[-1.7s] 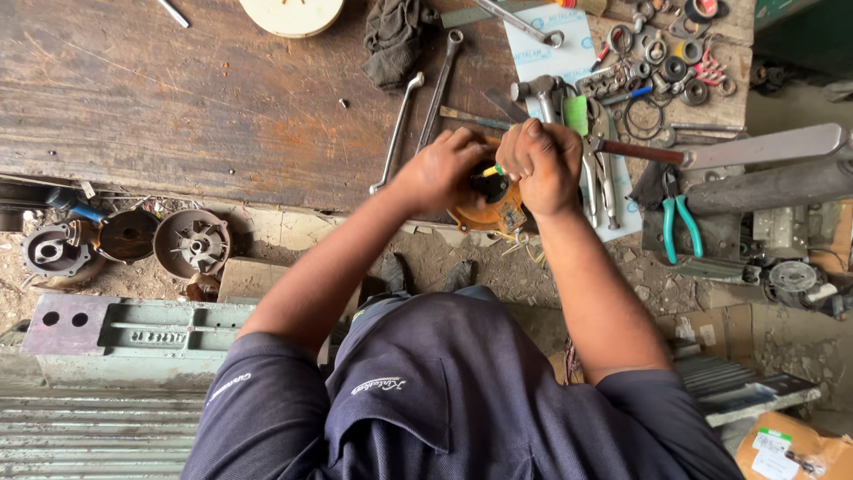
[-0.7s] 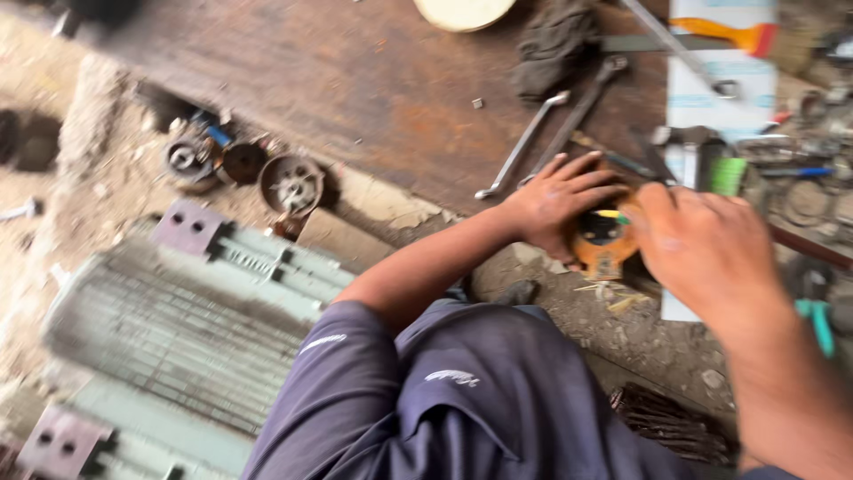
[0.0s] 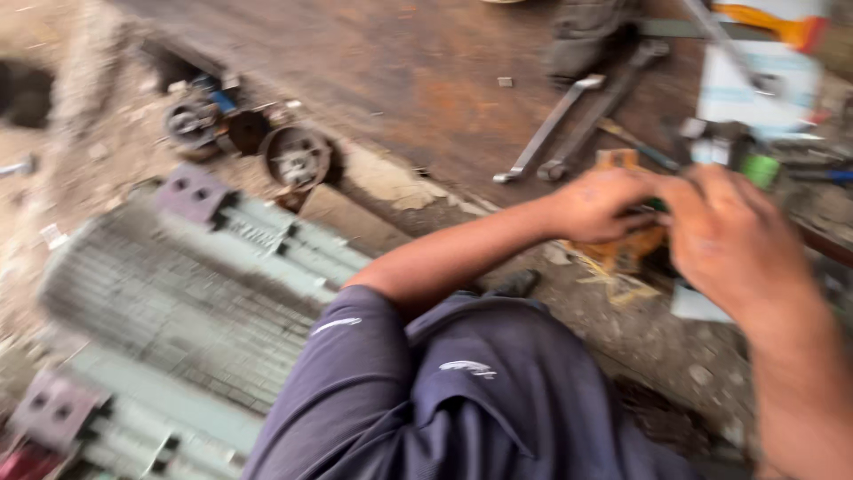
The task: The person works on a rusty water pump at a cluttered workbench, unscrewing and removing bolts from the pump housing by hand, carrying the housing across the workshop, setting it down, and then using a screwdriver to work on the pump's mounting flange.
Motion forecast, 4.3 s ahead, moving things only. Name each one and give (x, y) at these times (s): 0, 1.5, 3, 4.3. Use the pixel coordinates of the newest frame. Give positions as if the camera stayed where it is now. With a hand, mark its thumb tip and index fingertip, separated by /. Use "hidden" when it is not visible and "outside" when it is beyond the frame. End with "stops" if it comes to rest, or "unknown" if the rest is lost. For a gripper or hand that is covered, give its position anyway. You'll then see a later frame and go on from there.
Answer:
green-handled screwdriver with yellow collar: (656, 204) (667, 195) (677, 189) (680, 186)
rusty orange pump housing: (618, 224) (644, 221) stops
left hand: (660, 223)/(677, 183) (654, 216)/(682, 178) (654, 208)/(667, 168) (664, 205)/(674, 155)
right hand: (678, 212)/(659, 183) (699, 206)/(700, 189) (669, 203)/(701, 174) (682, 182)/(709, 164)

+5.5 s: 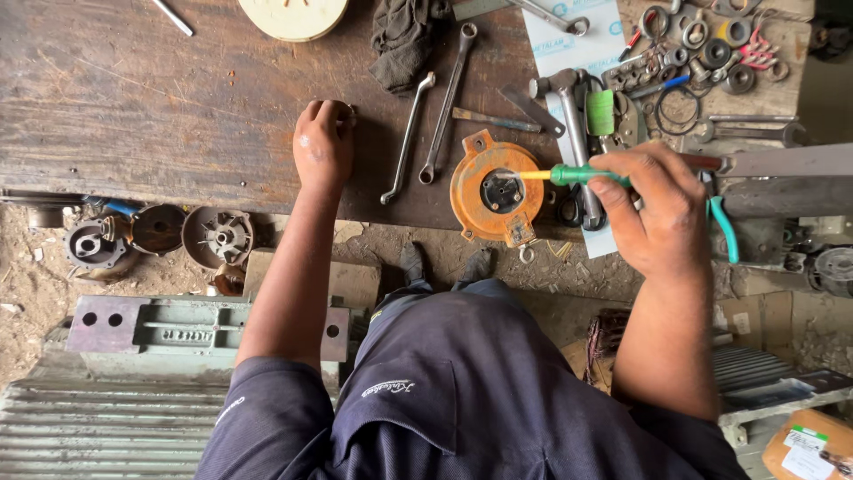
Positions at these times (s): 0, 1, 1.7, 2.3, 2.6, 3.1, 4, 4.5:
green-handled screwdriver with yellow collar: (562, 175) (534, 199) (516, 204) (505, 206) (512, 201) (518, 203) (528, 197) (519, 187)
left hand: (349, 121)/(344, 114) (494, 208)/(502, 204) (496, 227)/(506, 194) (491, 249)/(497, 145) (489, 249)/(497, 146) (488, 250)/(497, 145) (525, 226)/(523, 193) (524, 208)/(514, 178)
right hand: (593, 176)/(604, 164) (528, 197)/(560, 178) (522, 196)/(526, 182) (562, 199)/(543, 227) (506, 204)/(544, 190) (558, 223)/(524, 207) (525, 219)/(521, 216) (524, 216)/(542, 184)

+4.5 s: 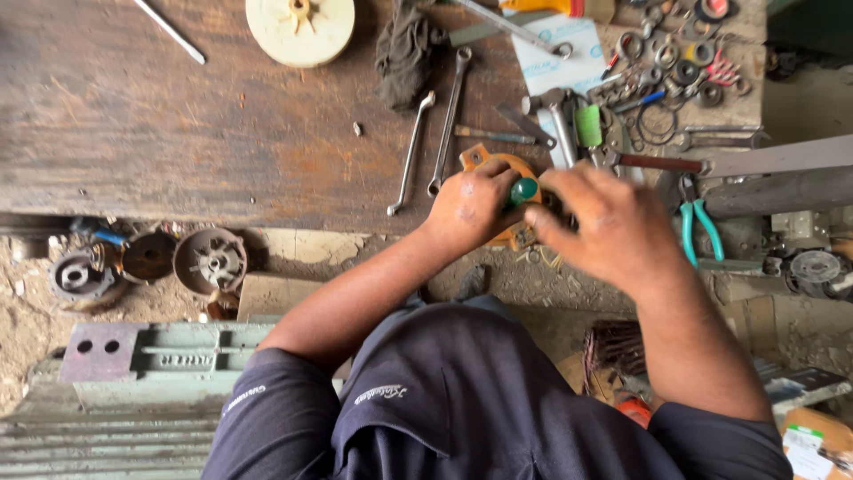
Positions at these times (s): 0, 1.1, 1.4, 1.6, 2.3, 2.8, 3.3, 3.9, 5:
green-handled screwdriver with yellow collar: (524, 191) (517, 184) (522, 187) (525, 189) (528, 194) (530, 198) (522, 199) (515, 179) (571, 204)
left hand: (527, 213)/(517, 184) (509, 196)/(507, 162) (515, 214)/(516, 192) (504, 206)/(496, 184) (520, 199)/(514, 174) (524, 207)/(517, 180) (525, 200)/(512, 172) (516, 197)/(505, 179) (481, 206)/(475, 197)
right hand: (533, 216)/(548, 185) (512, 211)/(543, 180) (531, 200)/(534, 179) (538, 210)/(541, 174) (520, 194)/(528, 179) (542, 189)/(534, 186) (545, 195)/(537, 185) (515, 201)/(525, 166) (587, 202)/(586, 199)

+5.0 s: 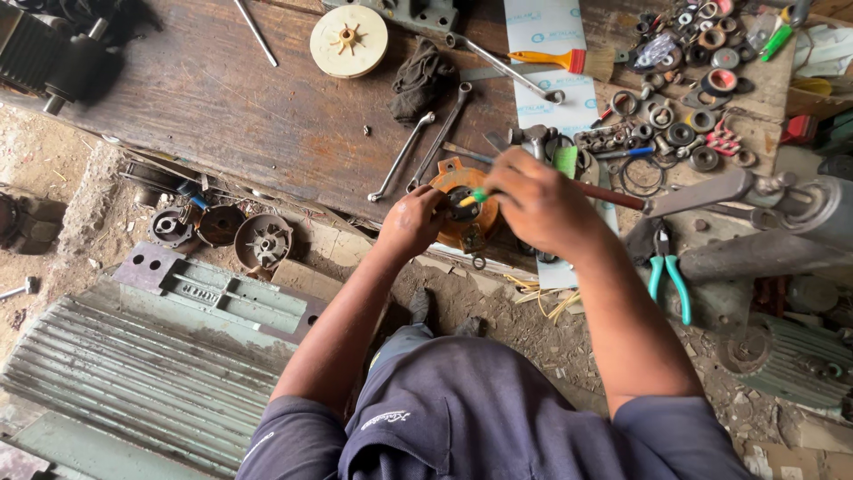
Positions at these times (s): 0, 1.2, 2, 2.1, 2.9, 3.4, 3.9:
left hand: (447, 210)/(444, 201) (488, 212)/(497, 205) (488, 213)/(498, 206) (487, 213)/(497, 206) (465, 253)/(482, 177) (466, 251)/(484, 182) (493, 208)/(492, 189)
right hand: (496, 198)/(490, 191) (498, 193)/(503, 169) (487, 196)/(491, 170) (486, 196)/(488, 168) (518, 169)/(503, 198) (462, 174)/(493, 180) (488, 193)/(486, 188)

